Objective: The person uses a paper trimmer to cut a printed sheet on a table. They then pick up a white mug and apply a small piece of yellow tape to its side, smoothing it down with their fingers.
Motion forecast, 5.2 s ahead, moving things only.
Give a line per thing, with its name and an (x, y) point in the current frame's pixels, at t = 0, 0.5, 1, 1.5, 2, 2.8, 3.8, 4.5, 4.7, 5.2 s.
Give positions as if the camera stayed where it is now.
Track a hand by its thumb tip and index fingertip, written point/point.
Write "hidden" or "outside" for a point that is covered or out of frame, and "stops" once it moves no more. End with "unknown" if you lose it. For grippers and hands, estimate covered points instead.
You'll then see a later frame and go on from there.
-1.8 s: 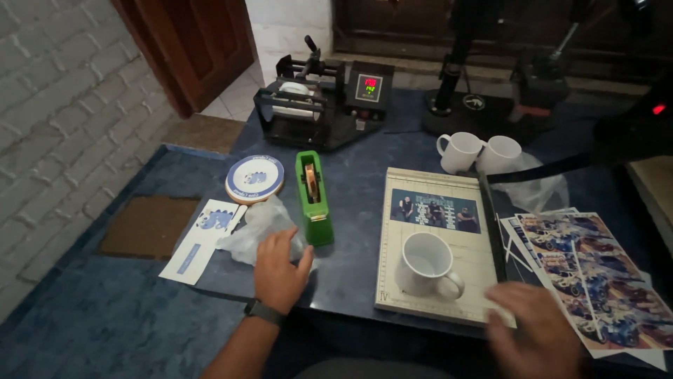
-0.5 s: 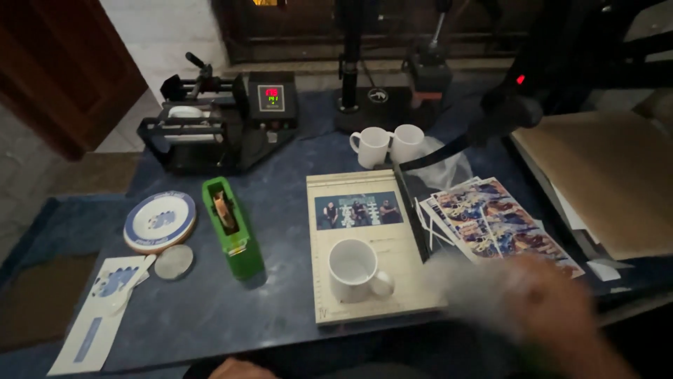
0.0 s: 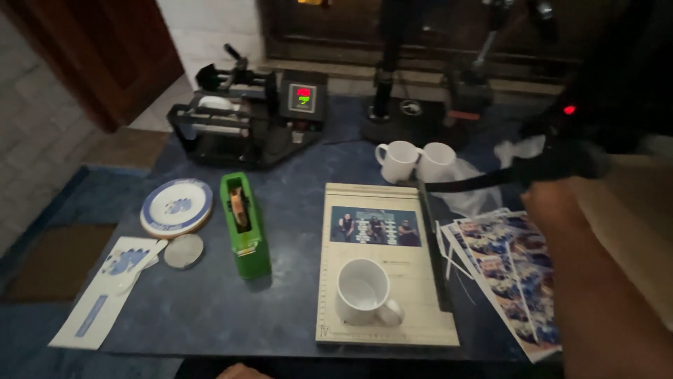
green tape dispenser: (245, 227) (245, 227) (252, 218) stops
crumpled clear plastic bag: (523, 156) (515, 186) stops
right hand: (528, 193)/(536, 192) (530, 243)/(518, 242) (270, 233)/(278, 231) (270, 222)/(280, 223) (268, 227)/(280, 228) (277, 241)/(290, 235) (325, 204)/(316, 179) (374, 246)/(369, 187) (374, 242)/(368, 190) (380, 248)/(370, 185)

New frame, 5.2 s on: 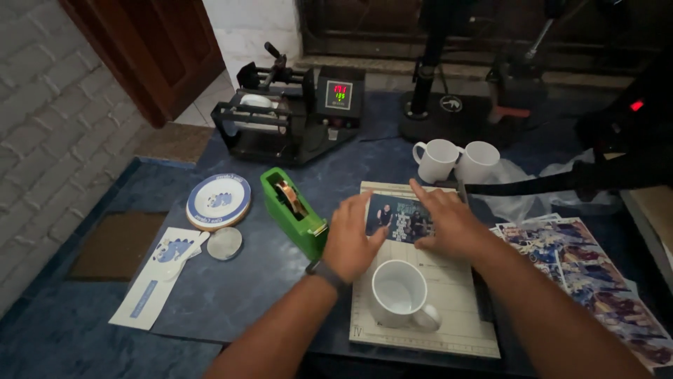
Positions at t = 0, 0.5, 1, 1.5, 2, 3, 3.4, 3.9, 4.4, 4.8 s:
white ceramic mug: (399, 295) (399, 295) (398, 285) (412, 306) (423, 313) (381, 356) outside outside outside outside
dark printed photo strip: (406, 220) (392, 221) (330, 274) (356, 336) outside outside outside outside outside outside
small piece of yellow tape: hidden hidden (437, 269) (479, 298) (478, 296) (423, 311) (407, 333) (383, 369) outside (355, 376)
left hand: (384, 231)/(370, 191) (362, 221)/(357, 215) (304, 280)/(305, 259) (328, 346)/(335, 314) outside/(386, 378) outside/(345, 292) outside/(375, 310) outside/(377, 350) outside outside
right hand: (419, 246)/(410, 181) (443, 233)/(469, 195) (435, 292)/(441, 273) (471, 317)/(488, 302) (476, 312)/(487, 295) (423, 321)/(425, 311) (399, 369)/(400, 338) outside/(386, 378) outside outside

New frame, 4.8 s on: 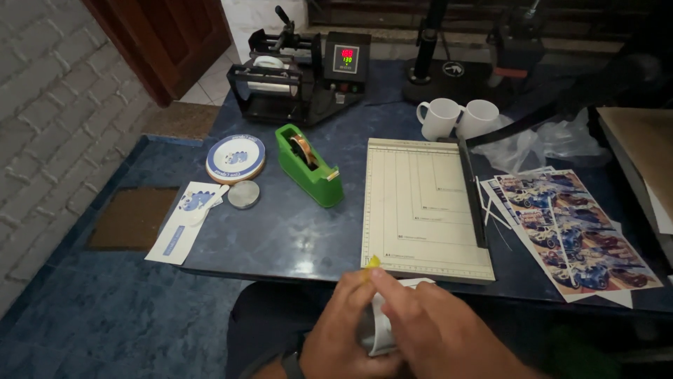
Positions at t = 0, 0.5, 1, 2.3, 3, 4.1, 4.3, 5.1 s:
white ceramic mug: (391, 316) (399, 318) (415, 326) (422, 330) (422, 327) (408, 303) (409, 305) (408, 295)
dark printed photo strip: (411, 284) (398, 283) (413, 291) (411, 296) (411, 295) (404, 269) (405, 271) (411, 322)
small piece of yellow tape: (372, 263) (410, 259) (448, 256) (475, 278) (469, 257) hidden hidden (421, 302)
left hand: (406, 348)/(383, 275) (406, 360)/(362, 287) (392, 351)/(379, 304) (408, 367)/(399, 285) (412, 365)/(398, 295) (414, 342)/(381, 273) (415, 341)/(384, 274) (411, 318)/(384, 273)
right hand: (378, 353)/(373, 277) (472, 363)/(478, 252) (434, 328)/(458, 269) (448, 356)/(439, 297) (466, 361)/(483, 267) (439, 356)/(440, 358) (435, 342)/(435, 344) (421, 311)/(423, 305)

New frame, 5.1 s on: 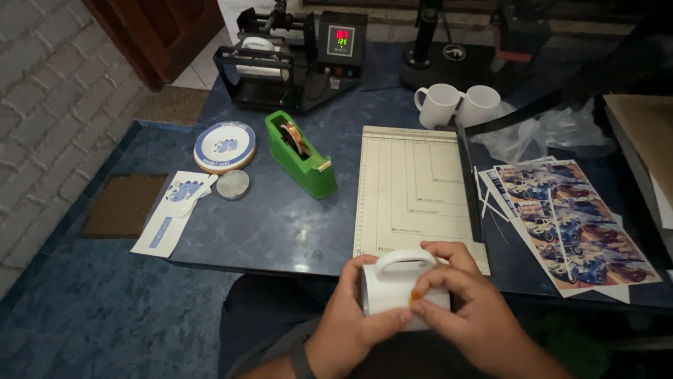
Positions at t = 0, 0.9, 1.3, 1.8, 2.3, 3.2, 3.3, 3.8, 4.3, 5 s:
white ceramic mug: (403, 290) (399, 281) (401, 282) (400, 281) (397, 277) (413, 279) (413, 277) (408, 260) (402, 238) (322, 217)
dark printed photo strip: (405, 318) (395, 299) (395, 297) (393, 297) (395, 302) (411, 252) (411, 251) (406, 236) (401, 216) (328, 236)
small piece of yellow tape: (415, 297) (412, 281) (413, 284) hidden hidden (423, 307) (424, 309) hidden hidden (330, 227)
left hand: (405, 315)/(378, 266) (407, 303)/(378, 262) (406, 302)/(379, 261) (407, 304)/(380, 257) (407, 306)/(379, 252) (393, 306)/(387, 263) (393, 290)/(389, 268) (411, 301)/(393, 248) (396, 274)/(391, 224) (330, 242)/(301, 201)
right hand: (416, 306)/(418, 300) (412, 292)/(415, 284) (413, 293)/(415, 284) (414, 289)/(416, 286) (413, 281)/(439, 292) (464, 316)/(465, 297) (446, 309)/(455, 292) (423, 281)/(444, 280) (411, 258)/(431, 263) (383, 183)/(378, 180)

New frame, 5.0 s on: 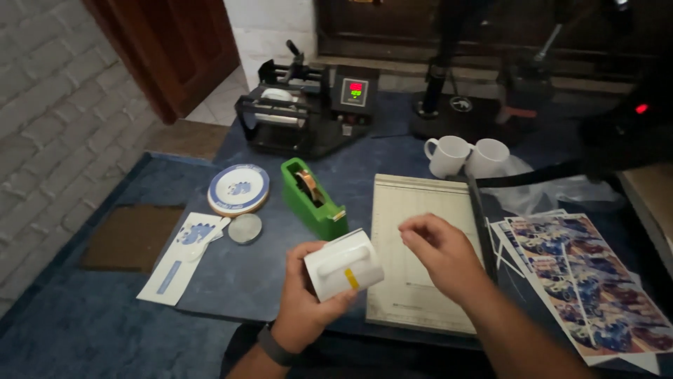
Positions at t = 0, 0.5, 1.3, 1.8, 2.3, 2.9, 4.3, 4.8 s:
white ceramic mug: (344, 266) (295, 268) (301, 263) (300, 262) (300, 266) (333, 262) (374, 295) (377, 269)
dark printed photo strip: (349, 286) (301, 285) (310, 278) (310, 279) (310, 284) (331, 252) (371, 286) (374, 261)
small piece of yellow tape: (351, 278) (300, 277) (309, 272) (309, 273) (311, 280) hidden hidden hidden
small piece of yellow tape: hidden hidden hidden (339, 214) (337, 218) (364, 248) (433, 261) (438, 266)
left hand: (352, 294)/(323, 250) (302, 291)/(274, 254) (308, 287)/(281, 250) (310, 286)/(281, 250) (310, 291)/(277, 253) (337, 290)/(327, 273) (376, 307)/(364, 330) (374, 291)/(367, 302)
right hand: (404, 234)/(399, 231) (330, 194)/(334, 201) (334, 199)/(337, 206) (344, 218)/(348, 226) (337, 223)/(340, 235) (366, 253)/(362, 252) (396, 298)/(435, 255) (441, 273)/(438, 264)

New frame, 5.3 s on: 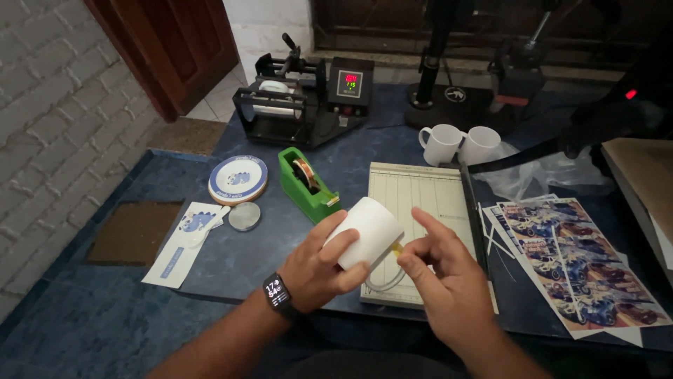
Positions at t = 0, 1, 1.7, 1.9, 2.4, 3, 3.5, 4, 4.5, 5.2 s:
white ceramic mug: (365, 236) (365, 240) (363, 248) (362, 249) (359, 248) (356, 248) (359, 247) (364, 252) (365, 255) (370, 264)
dark printed photo strip: (363, 231) (364, 235) (361, 243) (359, 244) (356, 242) (353, 243) (357, 241) (362, 243) (363, 247) (368, 284)
small piece of yellow tape: (397, 251) (378, 254) (376, 260) (374, 261) (371, 262) (370, 263) (370, 257) (374, 260) (380, 271) (387, 286)
left hand: (363, 257)/(363, 267) (358, 256)/(364, 272) (360, 267)/(363, 278) (359, 270)/(362, 278) (358, 274)/(353, 281) (350, 274)/(352, 280) (356, 272)/(352, 271) (360, 281)/(359, 274) (355, 278)/(360, 272) (380, 280)/(349, 213)
right hand: (403, 258)/(414, 212) (378, 253)/(403, 198) (377, 264)/(398, 204) (377, 265)/(396, 205) (377, 271)/(400, 204) (378, 277)/(403, 202) (380, 281)/(391, 219) (385, 285)/(368, 246) (393, 288)/(366, 250) (423, 248)/(426, 282)

